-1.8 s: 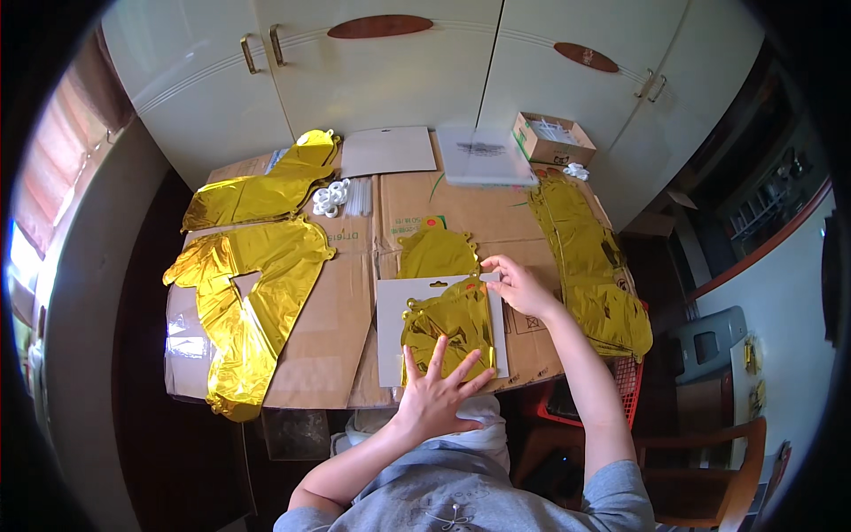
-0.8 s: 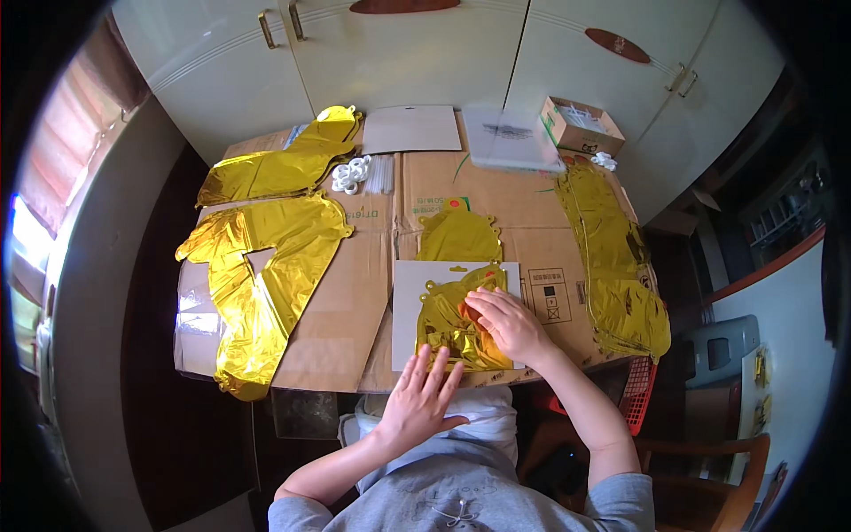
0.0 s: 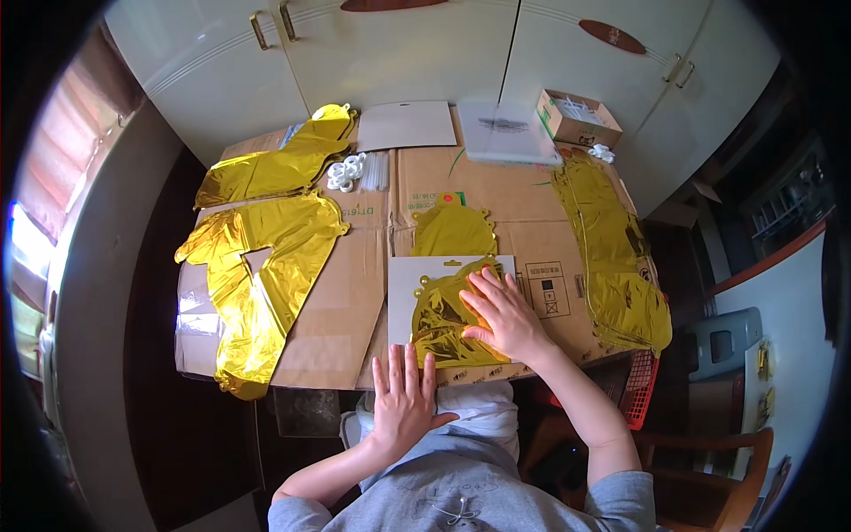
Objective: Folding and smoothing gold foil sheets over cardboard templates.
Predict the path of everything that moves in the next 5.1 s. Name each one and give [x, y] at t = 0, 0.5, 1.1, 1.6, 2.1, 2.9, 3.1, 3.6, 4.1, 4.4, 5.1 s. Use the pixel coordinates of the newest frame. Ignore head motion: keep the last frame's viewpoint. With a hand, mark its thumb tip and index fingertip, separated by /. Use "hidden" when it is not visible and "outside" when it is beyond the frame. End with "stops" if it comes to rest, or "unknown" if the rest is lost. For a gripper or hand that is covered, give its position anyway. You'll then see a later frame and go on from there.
printed FALL cardboard card with grey back: [452, 310] [452, 310] [452, 310] [452, 310] [452, 310] [452, 310] [452, 310] [454, 309] [509, 209] [613, 171] [566, 256]
left hand: [455, 417]/[427, 355] [496, 425]/[481, 360] [472, 414]/[452, 344] [469, 412]/[443, 342] [463, 412]/[439, 343] [486, 399]/[498, 345] [486, 401]/[504, 347] [488, 402]/[504, 349] unknown
right hand: [465, 334]/[468, 290] [465, 334]/[466, 291] [467, 347]/[469, 288] [481, 358]/[484, 277] [485, 312]/[494, 259] [488, 299]/[497, 257] [489, 298]/[496, 255] [497, 256]/[507, 247] [575, 198]/[577, 187] [665, 216]/[668, 203] [632, 311]/[632, 309]

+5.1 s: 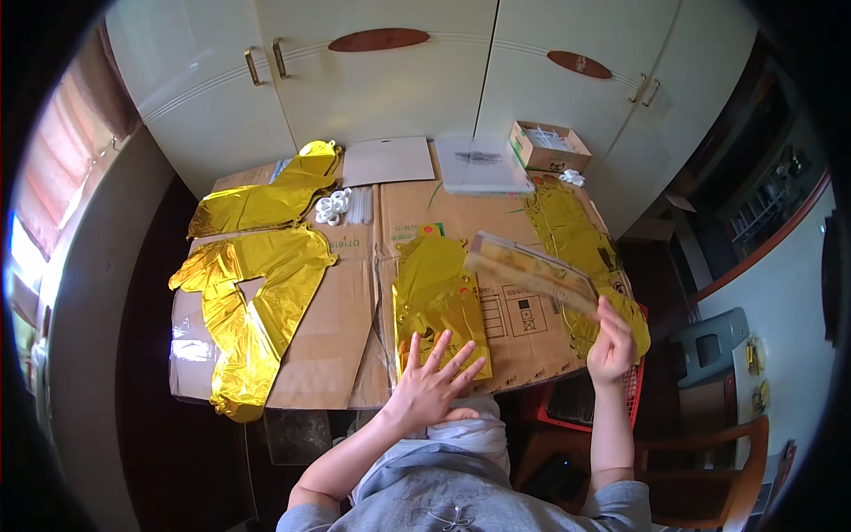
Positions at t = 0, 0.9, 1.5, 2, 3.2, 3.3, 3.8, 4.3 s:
gold foil balloon sheet: [437, 306] [437, 274] [437, 274] [434, 271] [434, 262] stops
printed FALL cardboard card with grey back: [535, 274] [439, 360] [443, 350] [443, 350] hidden hidden [441, 349] [441, 347]
left hand: [477, 412]/[482, 359] [454, 406]/[454, 364] [459, 393]/[458, 351] [460, 396]/[458, 352] unknown
right hand: [603, 319]/[602, 317] [492, 409]/[491, 402] [481, 323]/[479, 306] [465, 274]/[473, 252] [464, 294]/[472, 283] stops

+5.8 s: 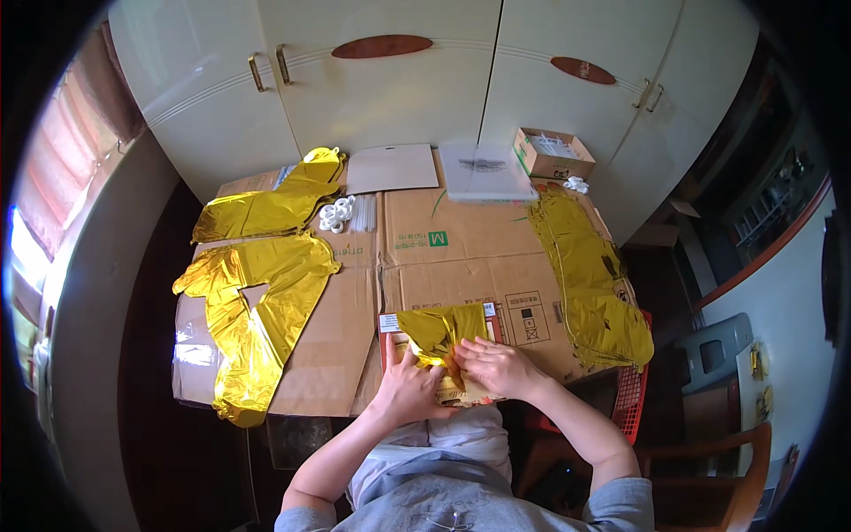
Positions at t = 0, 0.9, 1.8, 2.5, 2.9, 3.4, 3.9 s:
gold foil balloon sheet: [441, 335] [460, 338] [444, 342] [439, 342] [436, 343] [428, 340] [428, 338]
left hand: [452, 412]/[438, 365] [463, 358]/[450, 303] [444, 360]/[423, 300] [402, 332]/[385, 293] [416, 349]/[409, 316] [448, 425]/[463, 388] [450, 414]/[462, 380]
right hand: [467, 381]/[459, 356] [465, 413]/[458, 367] [455, 342]/[463, 306] unknown

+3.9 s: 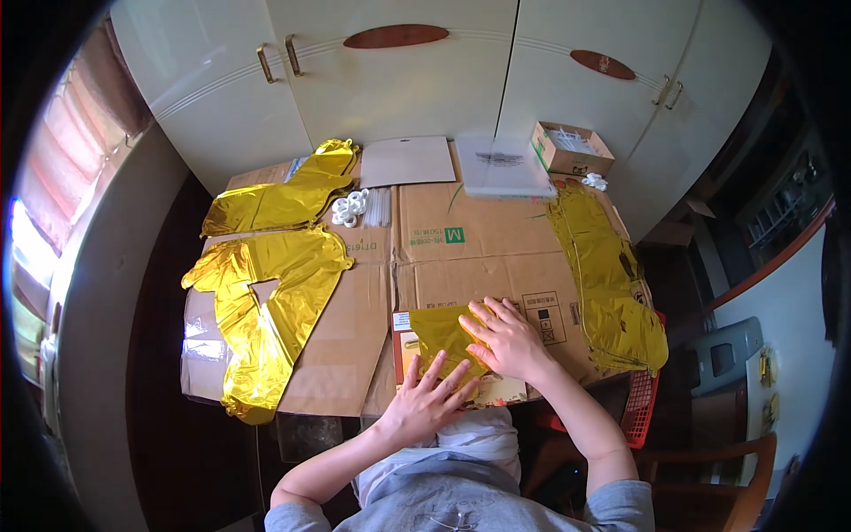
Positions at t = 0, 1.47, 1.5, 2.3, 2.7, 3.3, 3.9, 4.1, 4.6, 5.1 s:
gold foil balloon sheet: [443, 338] [444, 340] [444, 341] [454, 348] [455, 347] [456, 346] [464, 345] [465, 344] [460, 338] [466, 332]
left hand: [462, 415]/[477, 381] [438, 359]/[414, 314] [435, 356]/[413, 313] [443, 339]/[460, 307] [443, 341]/[461, 307] [442, 339]/[461, 307] [440, 344]/[463, 314] [441, 344]/[463, 315] [446, 329]/[462, 312] [452, 352]/[461, 309]
right hand: [471, 347]/[465, 318] [468, 362]/[454, 340] [468, 362]/[454, 339] [468, 387]/[462, 334] [466, 388]/[463, 334] [474, 390]/[463, 355] [496, 372]/[488, 362] [493, 366]/[485, 362] [477, 350]/[472, 345] [472, 357]/[465, 354]

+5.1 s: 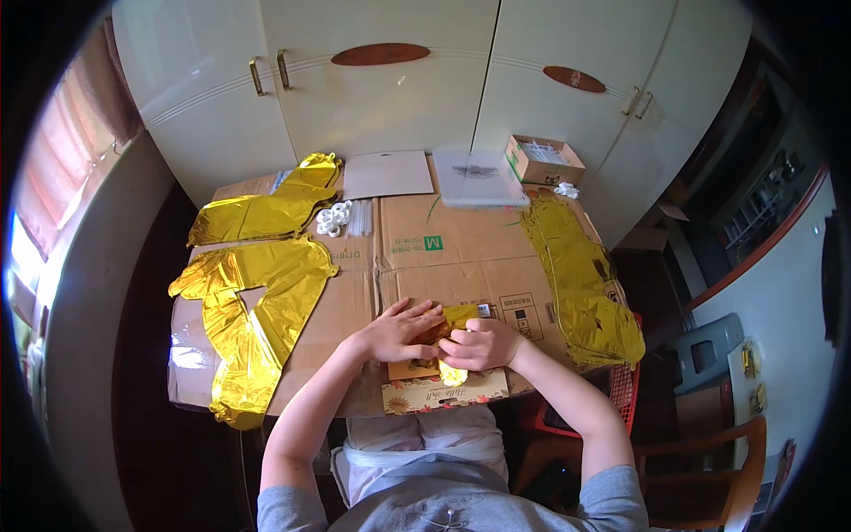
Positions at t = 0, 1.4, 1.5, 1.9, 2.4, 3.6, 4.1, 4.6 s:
gold foil balloon sheet: [447, 334] [433, 351] [431, 353] [430, 344] [437, 311] [440, 315] [428, 315] [426, 310]
left hand: [433, 353]/[440, 312] [426, 339]/[441, 314] [427, 337]/[441, 313] [427, 340]/[440, 310] [422, 338]/[434, 309] [417, 328]/[430, 311] [413, 331]/[424, 308] [419, 338]/[426, 314]
right hand: [453, 357]/[447, 354] [448, 351]/[440, 345] [441, 352]/[439, 347] [439, 339]/[442, 338] [450, 312]/[450, 301] [470, 308]/[458, 308] [433, 329]/[443, 303] [438, 306]/[440, 295]

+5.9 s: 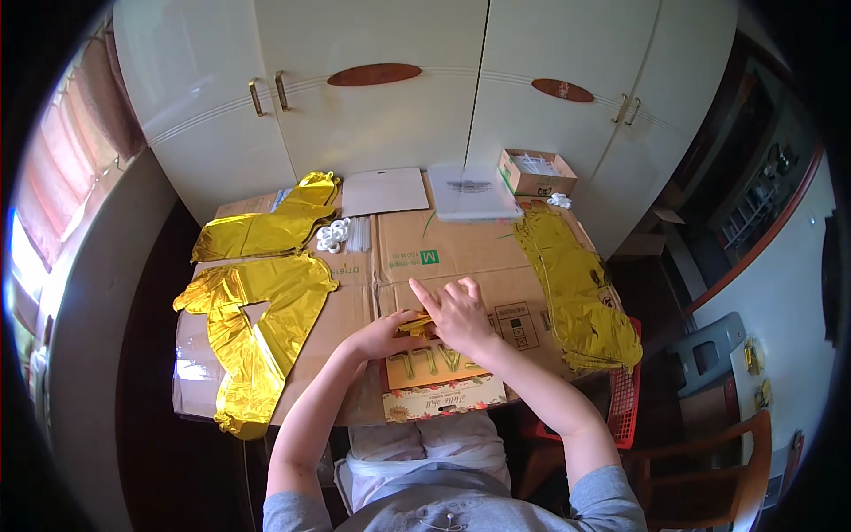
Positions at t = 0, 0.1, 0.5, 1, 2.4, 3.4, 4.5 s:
gold foil balloon sheet: [420, 326] [419, 328] [421, 337] [431, 334] [430, 339] [438, 357] [440, 366]
printed FALL cardboard card with grey back: [440, 367] [440, 367] [440, 367] [440, 367] [440, 367] [440, 367] [557, 388]
left hand: [418, 342]/[423, 318] [417, 345]/[423, 318] [407, 344]/[425, 317] [407, 336]/[415, 322] [420, 371]/[419, 350] [452, 349]/[470, 325] [453, 364]/[469, 330]
right hand: [437, 314]/[412, 279] [437, 310]/[414, 282] [445, 336]/[429, 315] [443, 342]/[445, 342] [443, 386]/[441, 353] [449, 416]/[449, 368] [582, 408]/[581, 407]

